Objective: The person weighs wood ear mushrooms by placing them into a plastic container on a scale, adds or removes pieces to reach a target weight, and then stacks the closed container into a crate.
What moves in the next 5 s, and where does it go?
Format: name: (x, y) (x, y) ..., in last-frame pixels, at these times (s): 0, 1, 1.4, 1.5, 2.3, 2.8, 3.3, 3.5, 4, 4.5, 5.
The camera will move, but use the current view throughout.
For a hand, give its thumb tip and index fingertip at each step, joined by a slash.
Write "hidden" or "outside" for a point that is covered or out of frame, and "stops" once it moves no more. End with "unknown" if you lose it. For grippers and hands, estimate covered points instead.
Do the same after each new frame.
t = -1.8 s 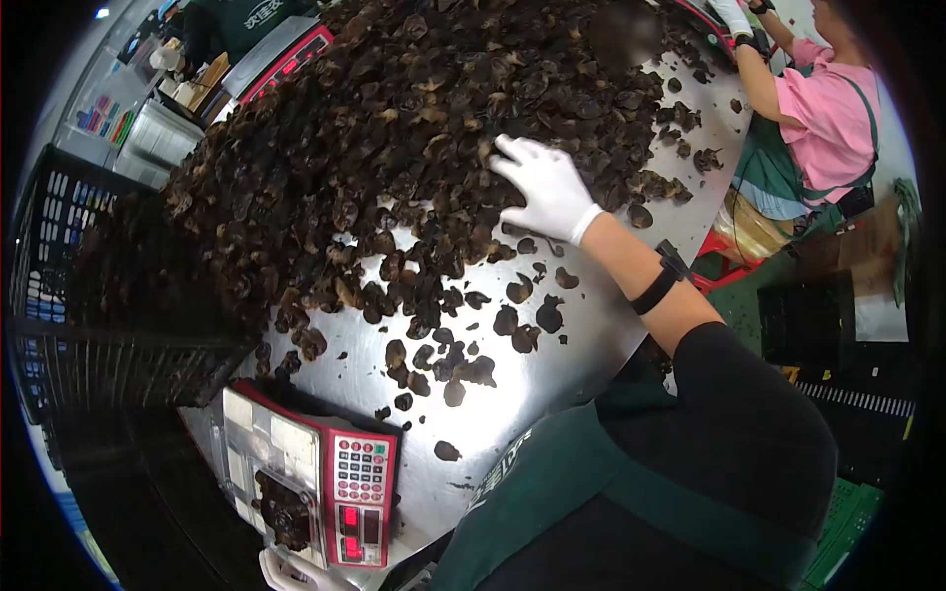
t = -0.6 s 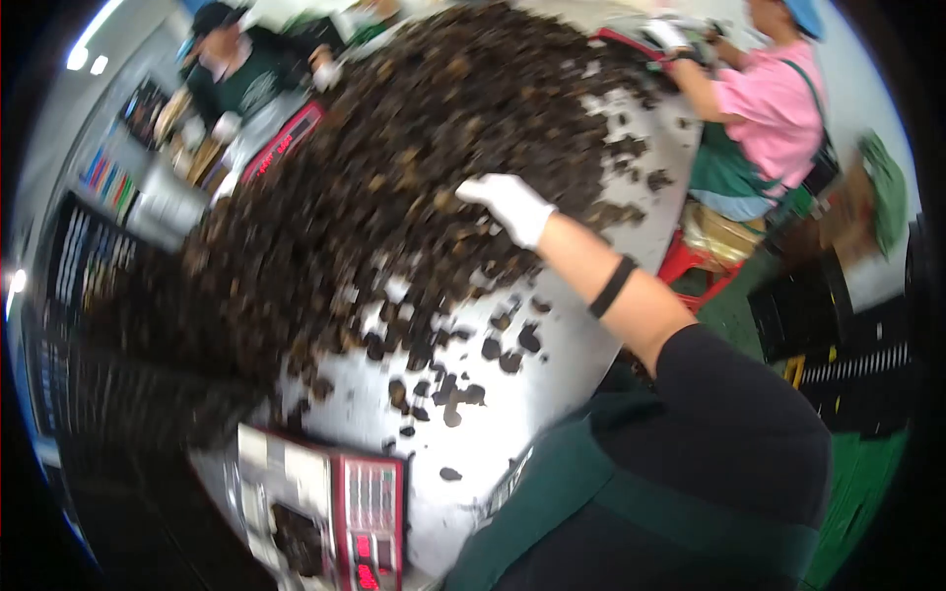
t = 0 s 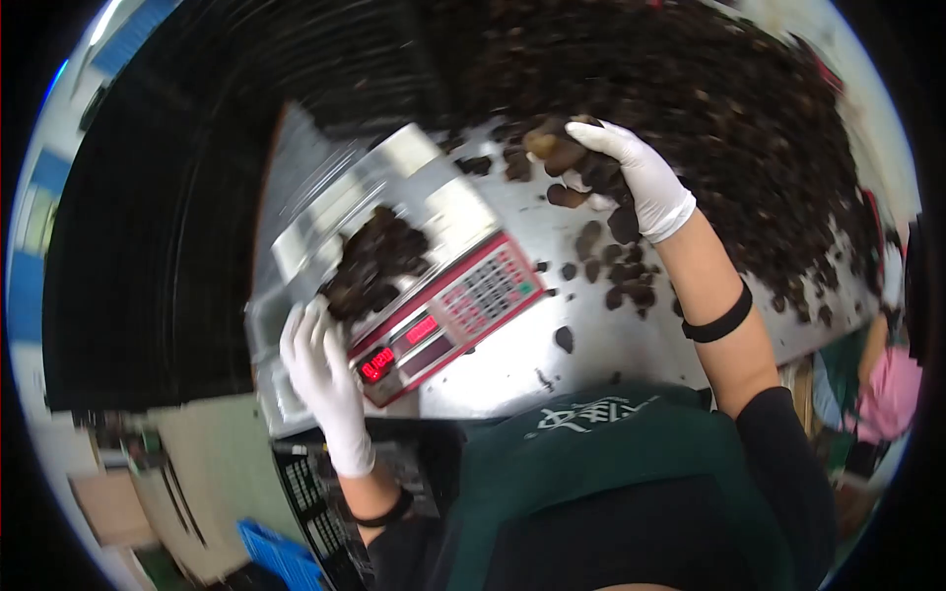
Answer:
handful of wood ear mushrooms: (584, 165) (366, 249) (366, 249) (366, 249) hidden hidden hidden hidden hidden hidden hidden
wood ear mushroom piece: hidden hidden hidden hidden (315, 303) (622, 335) hidden hidden hidden hidden hidden
handful of wood ear mushrooms: hidden hidden hidden hidden hidden hidden hidden hidden (619, 268) (651, 218) (662, 243)
left hand: (323, 332)/(314, 310) (242, 313)/(228, 290) (306, 299)/(301, 290) (291, 302)/(283, 293) (317, 320)/(293, 271) (584, 366)/(592, 314) (645, 309)/(669, 291) (633, 295)/(648, 283) (626, 238)/(631, 240) (650, 219)/(667, 204) (656, 250)/(657, 240)
right hand: (572, 123)/(539, 140) (430, 166)/(411, 164) (469, 186)/(453, 189) (464, 192)/(448, 193) (512, 308)/(494, 296) (618, 351)/(599, 331) (741, 355)/(744, 326) (696, 309)/(687, 284) (752, 247)/(741, 247) (699, 245)/(700, 238) (660, 178)/(656, 155)

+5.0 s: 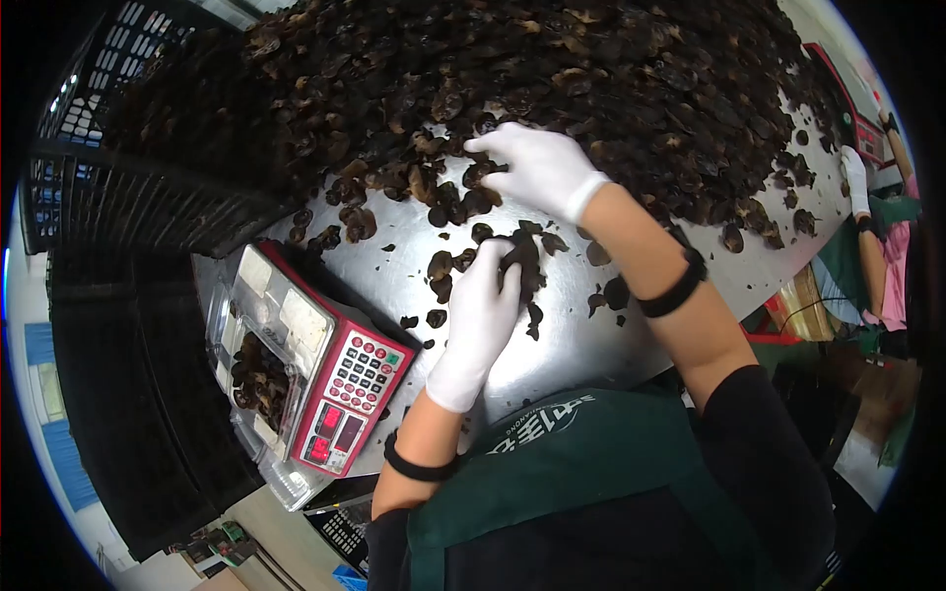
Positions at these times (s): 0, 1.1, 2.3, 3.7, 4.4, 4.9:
handful of wood ear mushrooms: (517, 259) (433, 351) (565, 242) (457, 306) (475, 269) (427, 298)
left hand: (511, 271)/(509, 257) (415, 353)/(434, 326) (563, 241)/(560, 231) (473, 302)/(468, 280) (479, 271)/(471, 257) (429, 294)/(434, 280)
right hand: (490, 178)/(479, 147) (475, 128)/(465, 130) (710, 281)/(706, 262) (682, 379)/(703, 380) (526, 249)/(522, 240) (513, 251)/(515, 239)

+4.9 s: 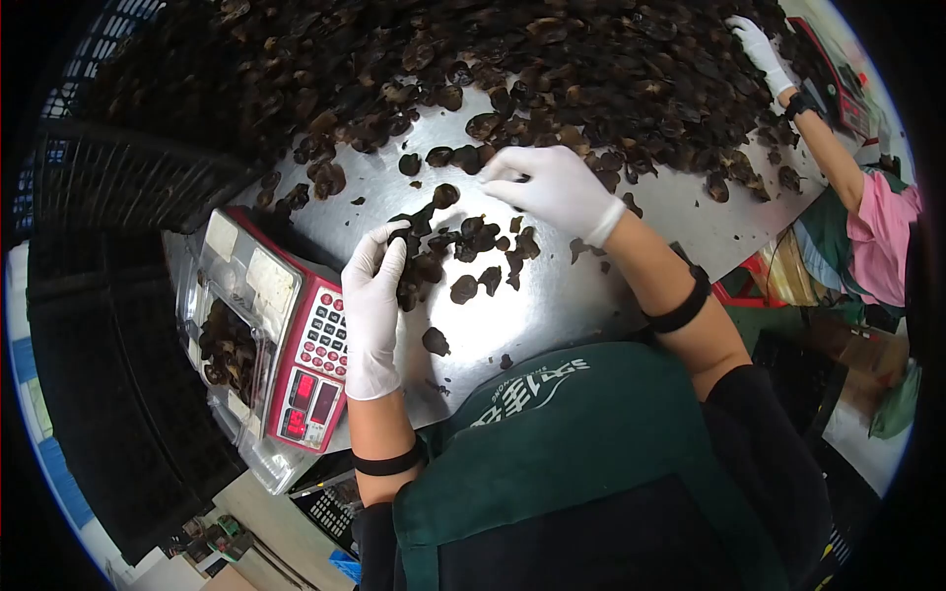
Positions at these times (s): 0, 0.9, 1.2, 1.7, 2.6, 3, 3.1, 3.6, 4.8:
handful of wood ear mushrooms: (399, 244) (478, 310) (446, 197) (452, 180) (426, 370) (334, 461) (251, 457) (214, 390) hidden
left hand: (401, 239)/(406, 225) (505, 300)/(510, 292) (450, 203)/(443, 182) (461, 174)/(456, 162) (409, 334)/(424, 328) (312, 428)/(318, 418) (232, 441)/(230, 426) (192, 393)/(183, 374) (212, 391)/(203, 379)
right hand: (489, 189)/(491, 179) (529, 272)/(553, 262) (614, 229)/(614, 225) (649, 185)/(648, 180) (606, 235)/(606, 225) (562, 222)/(559, 209) (447, 234)/(443, 211) (206, 370)/(205, 345) (186, 273)/(188, 265)

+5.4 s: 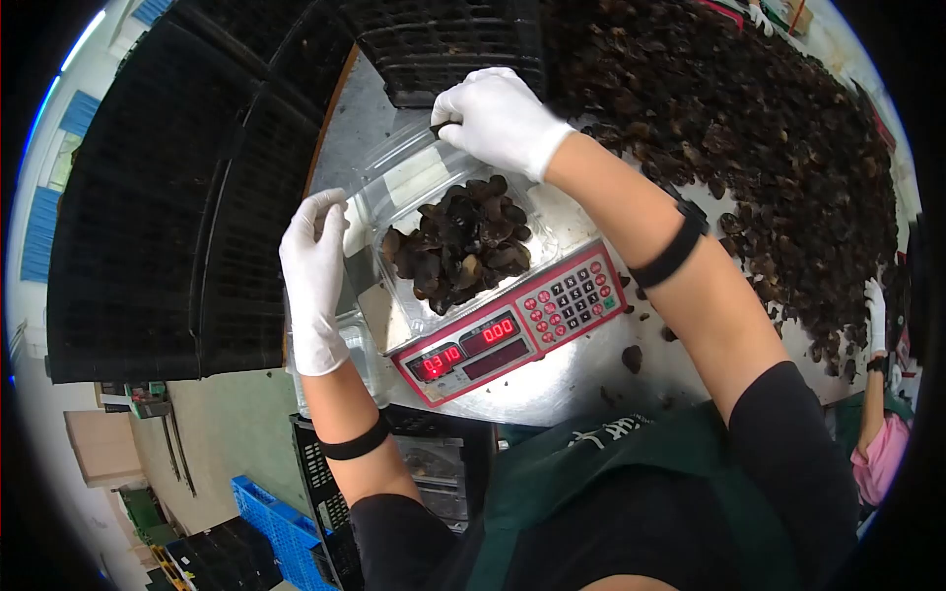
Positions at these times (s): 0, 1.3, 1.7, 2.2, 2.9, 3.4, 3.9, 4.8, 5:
clear plastic clamshell container: (451, 222) (439, 220) (439, 219) (440, 217) (445, 219) (448, 217) (448, 219) (538, 302) (585, 324)
wood ear mushroom piece: (631, 359) (631, 359) (629, 361) (584, 236) (471, 219) hidden hidden hidden hidden
left hand: (339, 209)/(342, 197) (351, 206)/(351, 192) (328, 203)/(330, 192) (346, 186)/(344, 178) (352, 184)/(337, 175) (359, 175)/(332, 170) (352, 184)/(317, 161) (509, 401)/(447, 341) (551, 417)/(490, 358)
right hand: (455, 136)/(446, 130) (677, 316)/(680, 307) (638, 363)/(641, 355) (596, 231)/(586, 233) (479, 228)/(477, 212) (647, 241)/(641, 231) (644, 263)/(651, 270) (650, 318)/(631, 267) (684, 349)/(670, 296)

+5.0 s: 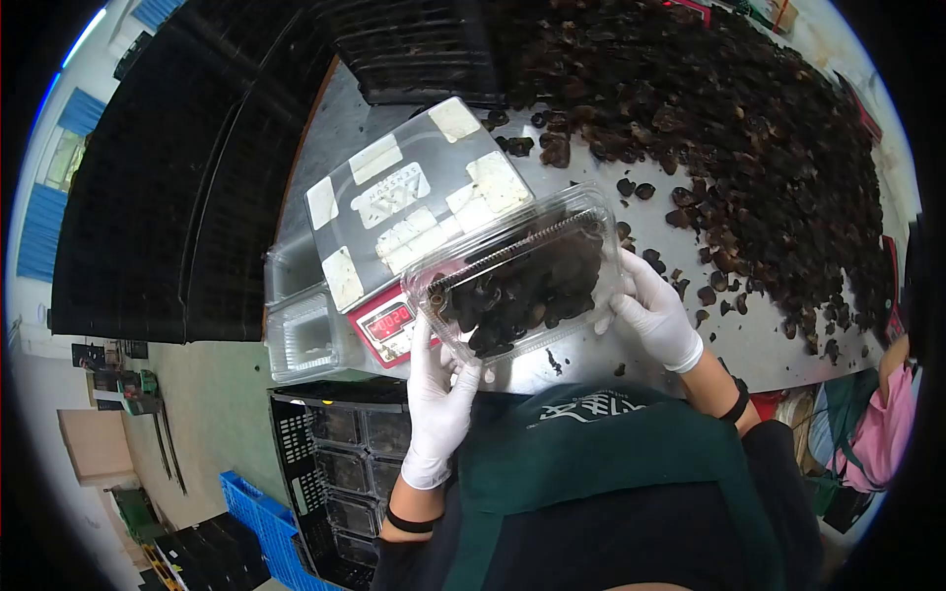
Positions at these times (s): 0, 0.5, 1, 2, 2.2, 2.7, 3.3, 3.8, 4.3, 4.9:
clear plastic clamshell container: (514, 278) (505, 321) (422, 476) hidden hidden hidden hidden hidden hidden hidden
clear plastic clamshell container: (303, 307) (303, 307) (303, 307) (303, 307) (294, 307) (215, 243) (389, 199) stops
left hand: (478, 360)/(421, 303) (477, 401)/(421, 353) (399, 485)/(384, 435) (328, 311)/(322, 316) (322, 310)/(320, 313) (243, 287)/(232, 277) (619, 298)/(624, 249) (671, 297)/(679, 260) (640, 310)/(649, 276) (636, 309)/(648, 278)
right hand: (609, 296)/(596, 249) (608, 319)/(588, 271) (457, 425)/(429, 412) (627, 361)/(608, 351) (648, 358)/(632, 348) (740, 315)/(730, 302) (744, 189)/(758, 166) (687, 272)/(695, 230) (732, 286)/(750, 242) (704, 218)/(711, 214)

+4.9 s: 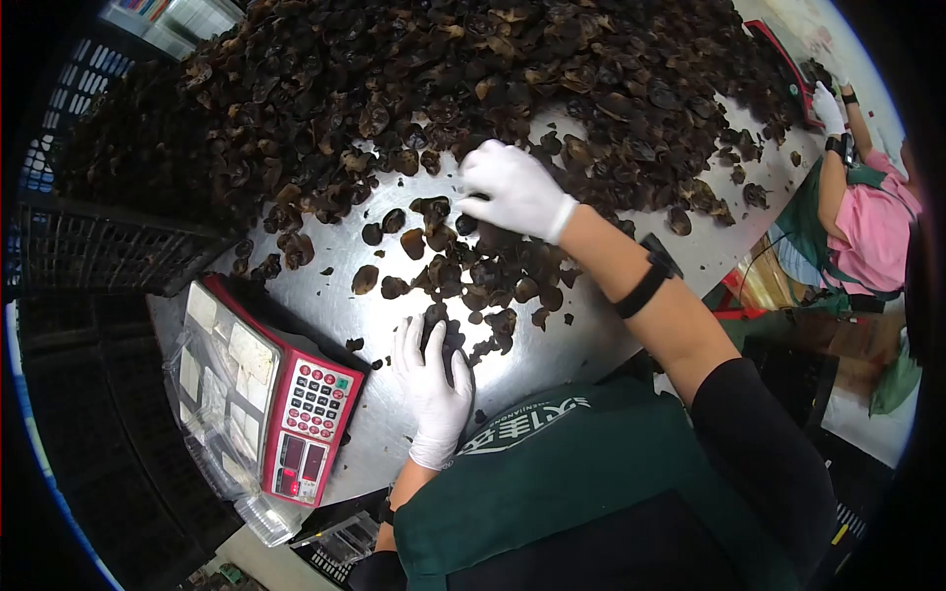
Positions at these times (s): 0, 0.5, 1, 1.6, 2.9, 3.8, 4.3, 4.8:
handful of wood ear mushrooms: hidden hidden (506, 264) (528, 195) (244, 375) (250, 399) (253, 390) (253, 390)
wood ear mushroom piece: hidden hidden hidden hidden (212, 459) (224, 467) (296, 493) (388, 446)
left hand: (452, 357)/(439, 325) (453, 356)/(439, 324) (451, 356)/(440, 325) (346, 449)/(315, 427) (203, 457)/(196, 449) (223, 466)/(217, 460) (291, 485)/(275, 488) (228, 438)/(220, 429)
right hand: (465, 207)/(474, 193) (540, 251)/(525, 175) (506, 281)/(477, 232) (516, 139)/(490, 144) (181, 394)/(191, 407) (163, 429)/(191, 429) (309, 494)/(289, 473) (384, 446)/(388, 438)

